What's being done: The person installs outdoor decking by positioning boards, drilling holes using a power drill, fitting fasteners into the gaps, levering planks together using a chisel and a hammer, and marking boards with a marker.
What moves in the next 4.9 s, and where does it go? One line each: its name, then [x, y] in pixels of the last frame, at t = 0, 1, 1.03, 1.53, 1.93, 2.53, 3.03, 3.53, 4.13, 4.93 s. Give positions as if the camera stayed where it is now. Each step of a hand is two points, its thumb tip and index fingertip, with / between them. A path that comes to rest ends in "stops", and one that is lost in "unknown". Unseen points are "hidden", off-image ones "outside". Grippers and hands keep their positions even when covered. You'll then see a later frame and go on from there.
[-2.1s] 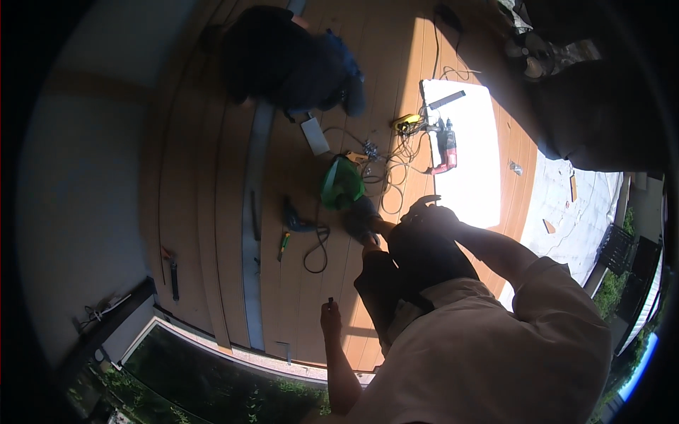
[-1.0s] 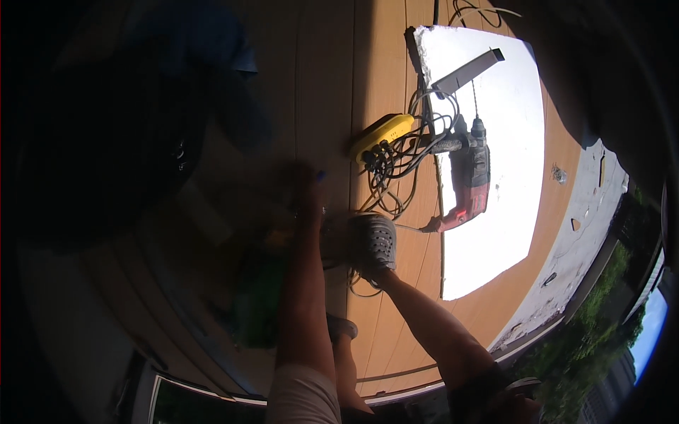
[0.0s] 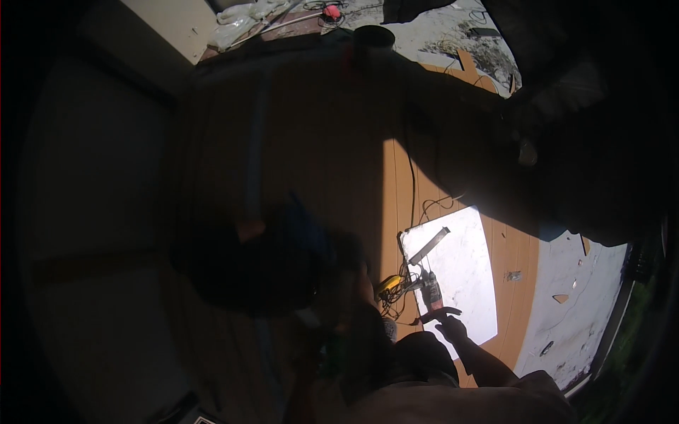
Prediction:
claw hammer: [442, 317] [450, 100] [444, 89] [334, 23] [307, 23] [274, 64] [274, 68] [276, 68] [275, 65] [277, 62]
blue marker: hidden hidden hidden [270, 133] [250, 94] [279, 95] [277, 95] [274, 94] [275, 94] [269, 87]
small metal decking clip: hidden hidden hidden hidden [253, 87] [280, 92] [279, 91] [276, 90] [276, 90] [271, 81]
left hand: [329, 346]/[323, 343] [301, 200]/[298, 205] [302, 191]/[299, 197] [275, 124]/[272, 127] [254, 90]/[252, 93] [282, 94]/[280, 95] [279, 93]/[278, 95] [275, 93]/[275, 95] [276, 92]/[275, 95] [274, 83]/[272, 85]
right hand: [439, 328]/[441, 321] [440, 110]/[445, 112] [435, 98]/[441, 99] [331, 26]/[340, 24] [303, 29]/[307, 25] [273, 67]/[273, 68] [274, 71]/[274, 72] [278, 68]/[278, 67] [277, 67]/[277, 63] [270, 78]/[272, 81]

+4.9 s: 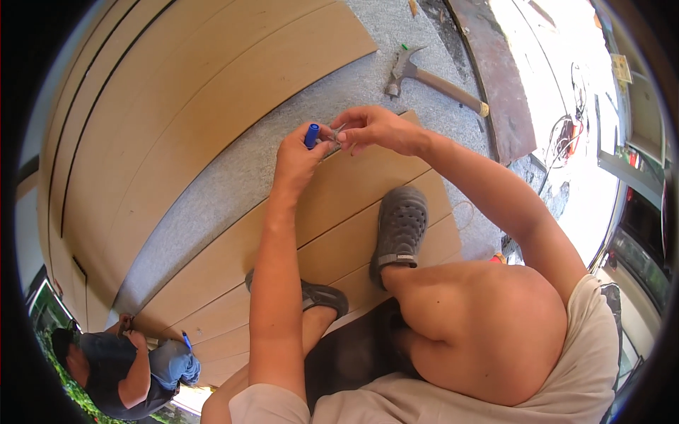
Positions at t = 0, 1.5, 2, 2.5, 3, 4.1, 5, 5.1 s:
blue marker: [311, 136] [305, 157] [308, 153] [307, 152] [301, 145] [328, 124] [336, 136] [335, 140]
small metal decking clip: [335, 135] [324, 153] stops
left hand: [333, 144]/[328, 137] [317, 153]/[311, 153] [315, 155]/[313, 155] [314, 157]/[314, 156] [311, 153]/[306, 151] [326, 145]/[321, 141] [304, 175]/[302, 170] [304, 177]/[304, 172]
right hand: [342, 132]/[337, 131] [333, 145]/[335, 145] [334, 145]/[336, 146] [332, 145]/[333, 145] [338, 142]/[337, 140] [336, 111]/[336, 113] [332, 140]/[336, 138] [332, 144]/[337, 141]

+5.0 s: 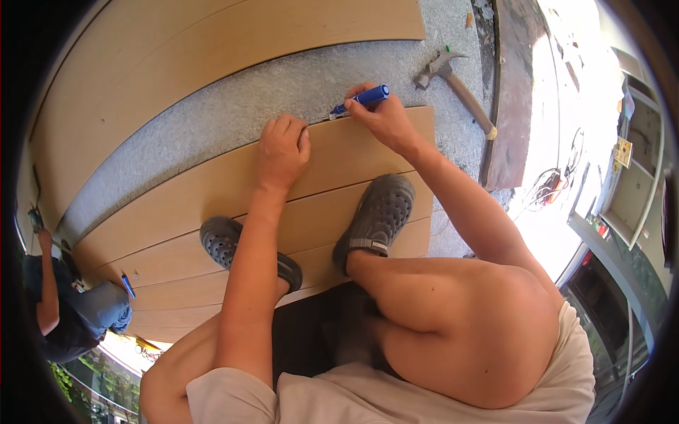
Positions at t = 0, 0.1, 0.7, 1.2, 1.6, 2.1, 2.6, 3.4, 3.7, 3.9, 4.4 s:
claw hammer: [456, 85] [456, 85] [456, 85] [456, 85] [456, 85] [456, 85] [456, 85] [403, 69] [397, 75] [414, 73] [444, 93]
blue marker: [362, 100] [359, 103] [355, 106] [367, 101] [359, 103] [340, 81] [293, 94] stops
left hand: [304, 129]/[304, 124] [303, 132]/[305, 127] [303, 133]/[304, 127] [312, 127]/[312, 104] [325, 126]/[324, 96] [312, 107]/[312, 84] [282, 130]/[279, 119] [296, 139]/[298, 128] stops
right hand: [349, 104]/[352, 103] [346, 108]/[351, 107] [341, 111]/[346, 105] [358, 96]/[357, 102] [357, 96]/[356, 102] [323, 105]/[324, 110] [418, 83]/[417, 73] [407, 73]/[401, 68] [401, 77]/[395, 73] [419, 83]/[423, 76] [339, 111]/[330, 109]

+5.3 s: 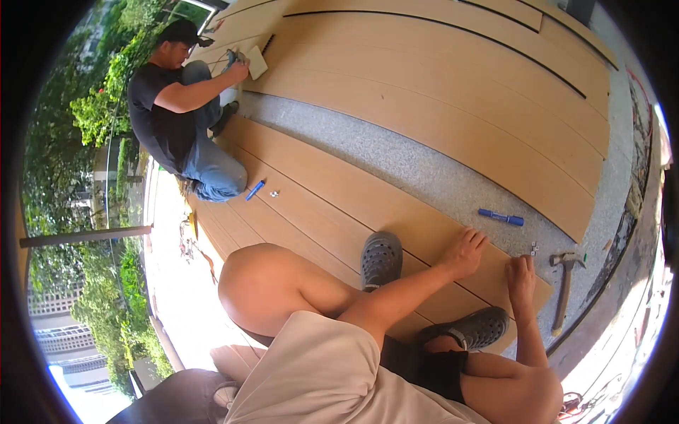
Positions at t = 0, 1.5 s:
left hand: [479, 253]/[486, 239] [248, 391]/[251, 376]

